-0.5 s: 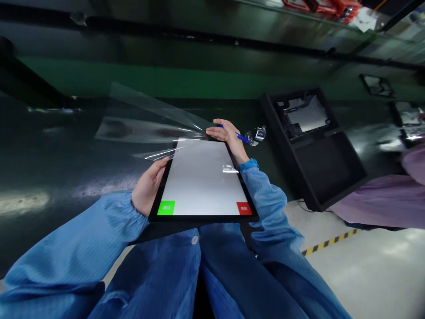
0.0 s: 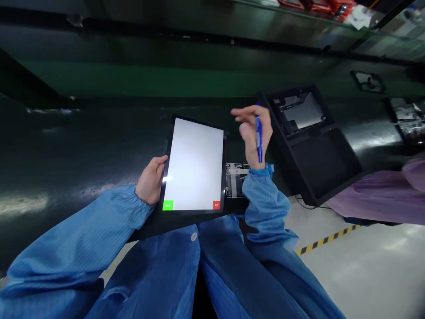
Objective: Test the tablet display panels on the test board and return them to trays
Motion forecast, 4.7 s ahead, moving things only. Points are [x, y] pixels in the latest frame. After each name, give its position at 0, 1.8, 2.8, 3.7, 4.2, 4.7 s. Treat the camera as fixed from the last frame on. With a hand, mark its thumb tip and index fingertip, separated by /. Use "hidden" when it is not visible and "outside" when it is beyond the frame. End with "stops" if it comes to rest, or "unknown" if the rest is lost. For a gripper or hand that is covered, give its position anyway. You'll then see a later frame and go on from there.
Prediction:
tablet display panel: [195, 165] [182, 171] [175, 170] [180, 76] [140, 74] [140, 74]
tablet display panel: [299, 111] [299, 111] [299, 111] [299, 111] [301, 116] [316, 112]
blue pen: [259, 135] [238, 183] [257, 150] [271, 149] [278, 150] [280, 150]
left hand: [168, 158]/[180, 155] [163, 163]/[164, 160] [163, 157]/[160, 154] [232, 92]/[232, 83] [283, 120]/[273, 108] [301, 104]/[303, 102]
right hand: [241, 122]/[238, 111] [227, 181]/[232, 179] [253, 139]/[252, 140] [269, 139]/[270, 130] [278, 140]/[278, 131] [283, 140]/[283, 131]

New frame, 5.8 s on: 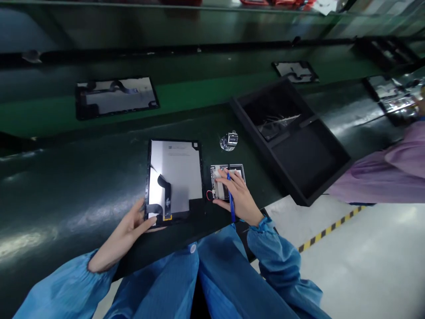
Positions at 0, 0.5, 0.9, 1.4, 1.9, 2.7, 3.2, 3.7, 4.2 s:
blue pen: [230, 197] [209, 218] [202, 216] [200, 202] [185, 177] [198, 174] [210, 173] [215, 174] [238, 180]
left hand: [157, 215]/[153, 194] [157, 188]/[162, 174] [150, 188]/[160, 180] [157, 231]/[158, 179] [163, 223]/[158, 172] [175, 178]/[179, 185] [171, 174]/[178, 180] [180, 172]/[185, 163] [205, 176]/[205, 179]
right hand: [214, 199]/[216, 181] [175, 200]/[188, 208] [176, 202]/[187, 213] [180, 190]/[187, 193] [154, 179]/[156, 158] [178, 168]/[178, 160] [191, 159]/[191, 158] [189, 168]/[191, 158] [225, 166]/[223, 164]

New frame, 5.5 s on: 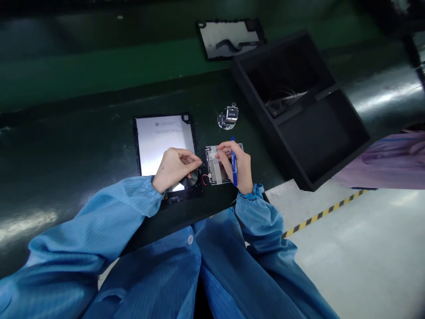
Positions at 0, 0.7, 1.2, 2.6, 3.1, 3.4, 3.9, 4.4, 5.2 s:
tablet display panel: [167, 155] [167, 155] [167, 155] [160, 166] [162, 163] [164, 165] [166, 162] [162, 158] [175, 167]
blue pen: [234, 162] [231, 161] [238, 162] [205, 167] [242, 162] [240, 161] [208, 180] [194, 183] [227, 136]
left hand: [203, 163]/[201, 165] [203, 164]/[202, 165] [191, 154]/[191, 149] [124, 157]/[149, 157] [123, 159]/[146, 158] [125, 162]/[142, 157] [122, 160]/[143, 157] [120, 162]/[141, 153] [126, 166]/[156, 164]
right hand: [220, 151]/[218, 151] [215, 157]/[216, 150] [218, 151]/[225, 142] [183, 153]/[186, 126] [233, 151]/[232, 158] [232, 151]/[232, 159] [184, 181]/[210, 133] [171, 177]/[200, 133] [204, 111]/[207, 123]

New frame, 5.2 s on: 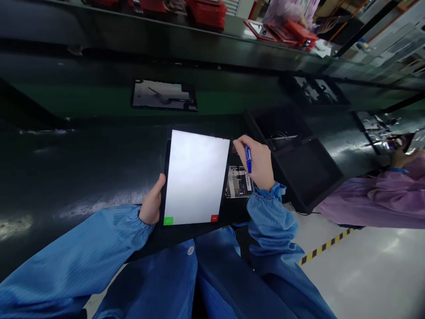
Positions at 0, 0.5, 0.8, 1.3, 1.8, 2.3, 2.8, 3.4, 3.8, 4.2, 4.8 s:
tablet display panel: [195, 179] [194, 177] [194, 177] [201, 194] [200, 191] [204, 185] [202, 180] [191, 180] [188, 178] [182, 177] [180, 178]
blue pen: [248, 159] [261, 192] [271, 205] [231, 157] [242, 159] [236, 144] [235, 146] [201, 186] [248, 188] [239, 190] [243, 191]
left hand: [165, 171]/[183, 174] [162, 171]/[178, 172] [162, 171]/[176, 171] [182, 178]/[197, 182] [178, 176]/[195, 181] [174, 172]/[190, 171] unknown
right hand: [235, 140]/[233, 148] [242, 173]/[244, 180] [249, 184]/[249, 191] [202, 145]/[200, 155] [223, 172]/[232, 128] [227, 132]/[216, 124] [223, 134]/[213, 130] [186, 207]/[182, 174] [232, 175]/[228, 174] [231, 181]/[226, 182] [237, 181]/[233, 181]

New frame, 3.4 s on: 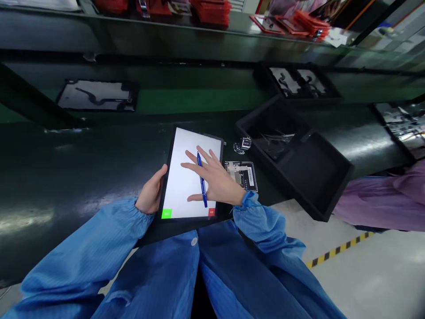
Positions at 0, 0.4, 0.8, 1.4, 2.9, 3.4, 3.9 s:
tablet display panel: [193, 175] [190, 174] [185, 172] [183, 173] hidden hidden [179, 178]
blue pen: [202, 180] [248, 182] [241, 186] [245, 186] [249, 205] [249, 201] [246, 199]
left hand: [169, 166]/[183, 165] [164, 166]/[178, 166] [159, 165]/[173, 164] [157, 165]/[172, 165] unknown
right hand: [187, 200]/[183, 168] [232, 170]/[228, 169] [233, 177]/[228, 178] [239, 177]/[235, 177] [239, 197]/[242, 195] [237, 193]/[241, 195] [237, 191]/[241, 194]

